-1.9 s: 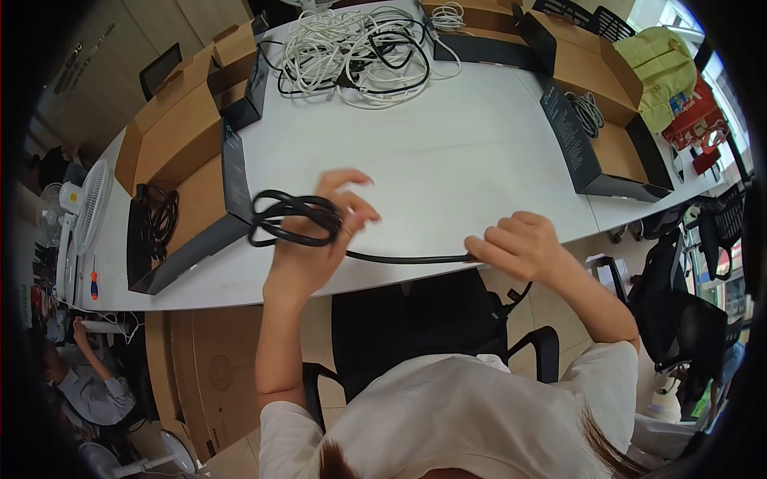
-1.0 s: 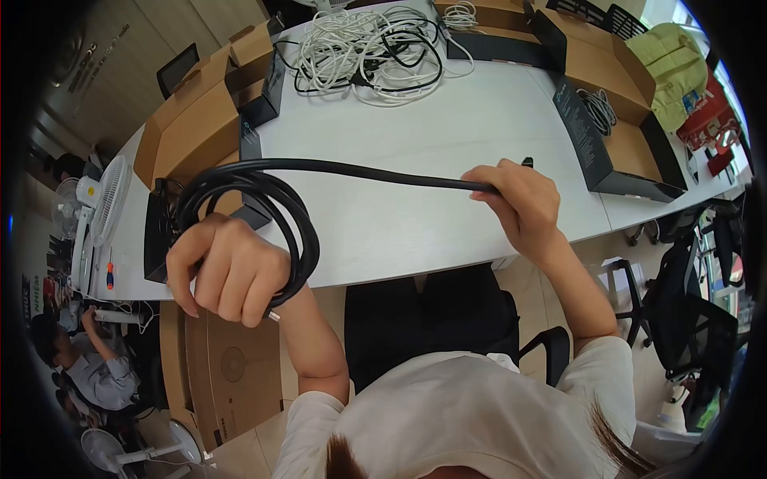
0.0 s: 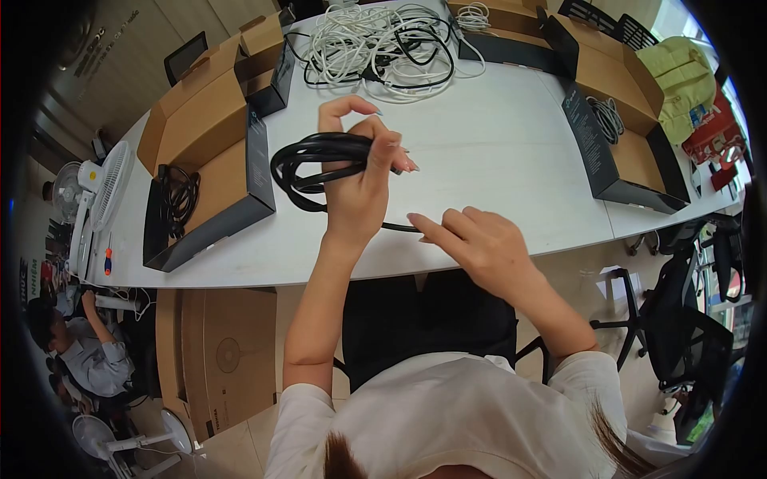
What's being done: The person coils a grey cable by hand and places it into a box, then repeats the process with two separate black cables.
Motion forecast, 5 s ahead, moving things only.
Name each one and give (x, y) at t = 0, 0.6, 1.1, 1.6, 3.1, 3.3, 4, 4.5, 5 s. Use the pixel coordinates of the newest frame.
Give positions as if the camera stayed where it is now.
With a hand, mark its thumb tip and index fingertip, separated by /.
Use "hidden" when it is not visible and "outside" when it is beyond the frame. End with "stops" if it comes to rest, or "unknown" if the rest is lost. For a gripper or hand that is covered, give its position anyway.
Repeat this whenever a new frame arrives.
black cable: (324, 168) (438, 211) (431, 186) (429, 149) (430, 140) (427, 146) (421, 141) (426, 145) (427, 146)
left hand: (396, 132)/(373, 111) (458, 271)/(461, 262) (398, 215)/(419, 224) (411, 142)/(413, 128) (408, 133)/(411, 123) (405, 133)/(407, 116) (399, 137)/(396, 113) (409, 146)/(407, 124) (408, 144)/(407, 125)
right hand: (442, 237)/(429, 220) (469, 218)/(444, 198) (434, 182)/(419, 167) (431, 120)/(431, 119) (444, 118)/(441, 114) (454, 100)/(439, 108) (436, 141)/(438, 108) (448, 135)/(442, 121) (439, 133)/(436, 105)

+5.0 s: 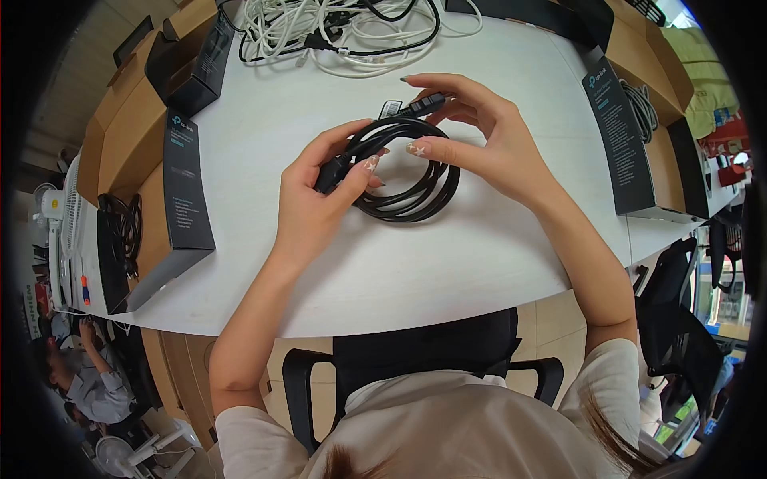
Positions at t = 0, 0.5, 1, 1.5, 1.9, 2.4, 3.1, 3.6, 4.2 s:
black cable: (399, 166) (401, 171) (404, 183) (261, 23) (198, 29) (204, 60) (195, 46) (200, 48) (192, 39)
left hand: (368, 163)/(365, 126) (374, 171)/(368, 134) (361, 172)/(371, 131) (209, 40)/(220, 27) (180, 46)/(189, 47) (190, 56)/(190, 68) (193, 52)/(167, 61) (200, 58)/(176, 65) (206, 20)/(169, 22)
right hand: (418, 149)/(413, 93) (421, 144)/(411, 107) (411, 174)/(396, 96) (438, 110)/(435, 48) (416, 145)/(405, 108) (409, 145)/(397, 119) (409, 155)/(397, 132) (406, 162)/(394, 140) (411, 165)/(392, 142)

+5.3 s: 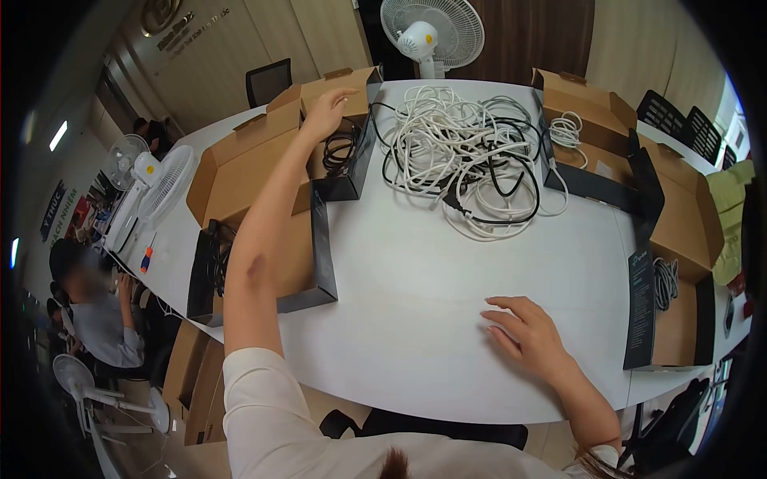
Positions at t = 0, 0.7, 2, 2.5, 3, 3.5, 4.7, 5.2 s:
left hand: (347, 100)/(355, 91) (430, 359)/(437, 352) unknown
right hand: (495, 329)/(492, 317) outside unknown

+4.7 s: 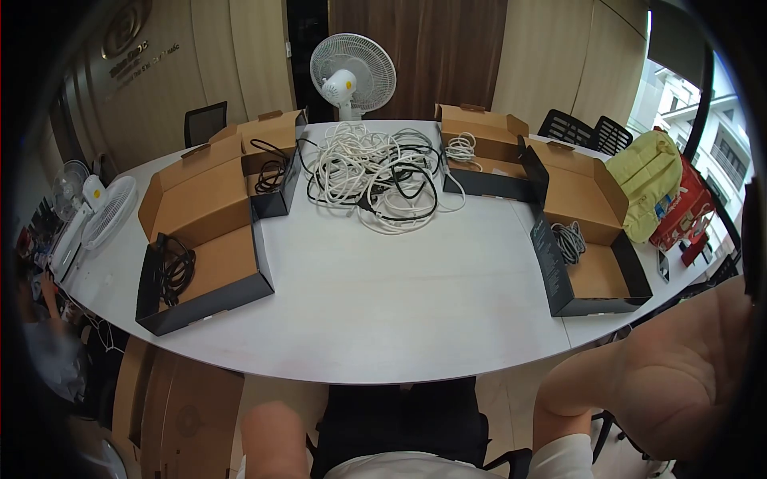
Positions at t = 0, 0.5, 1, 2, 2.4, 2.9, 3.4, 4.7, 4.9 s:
black cable: (405, 189) (405, 189) (405, 189) (405, 189) (408, 188) (436, 180) (479, 222) (403, 315) (413, 323)

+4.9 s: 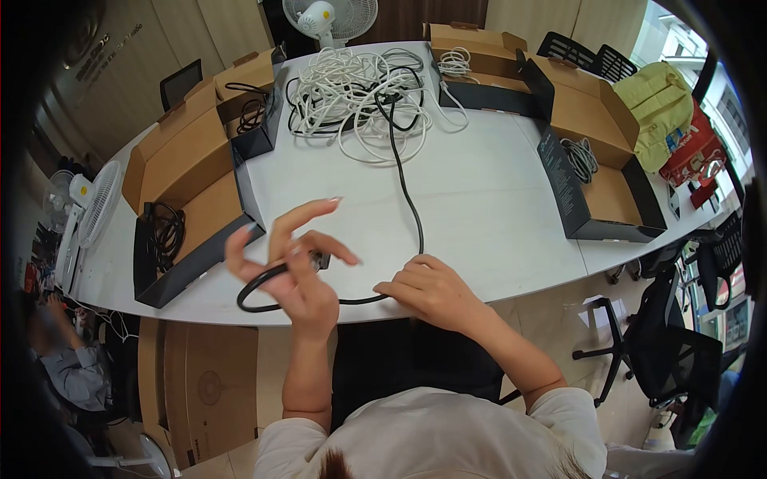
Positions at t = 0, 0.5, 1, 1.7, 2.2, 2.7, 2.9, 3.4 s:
black cable: (413, 245) (424, 248) (382, 222) (451, 228) (452, 194) (489, 220) (468, 188) (460, 191)
left hand: (296, 251)/(260, 216) (396, 359)/(392, 352) (198, 460)/outside (228, 359)/(204, 329) (224, 326)/(200, 262) (245, 321)/(226, 259) (247, 320)/(226, 261) (301, 276)/(299, 204)
right hand: (396, 296)/(386, 289) (403, 243)/(413, 236) (442, 98)/(444, 105) (520, 16)/(502, 19) (607, 1)/(582, 3) (608, 45)/(598, 37) (559, 138)/(552, 118) (471, 74)/(469, 65)

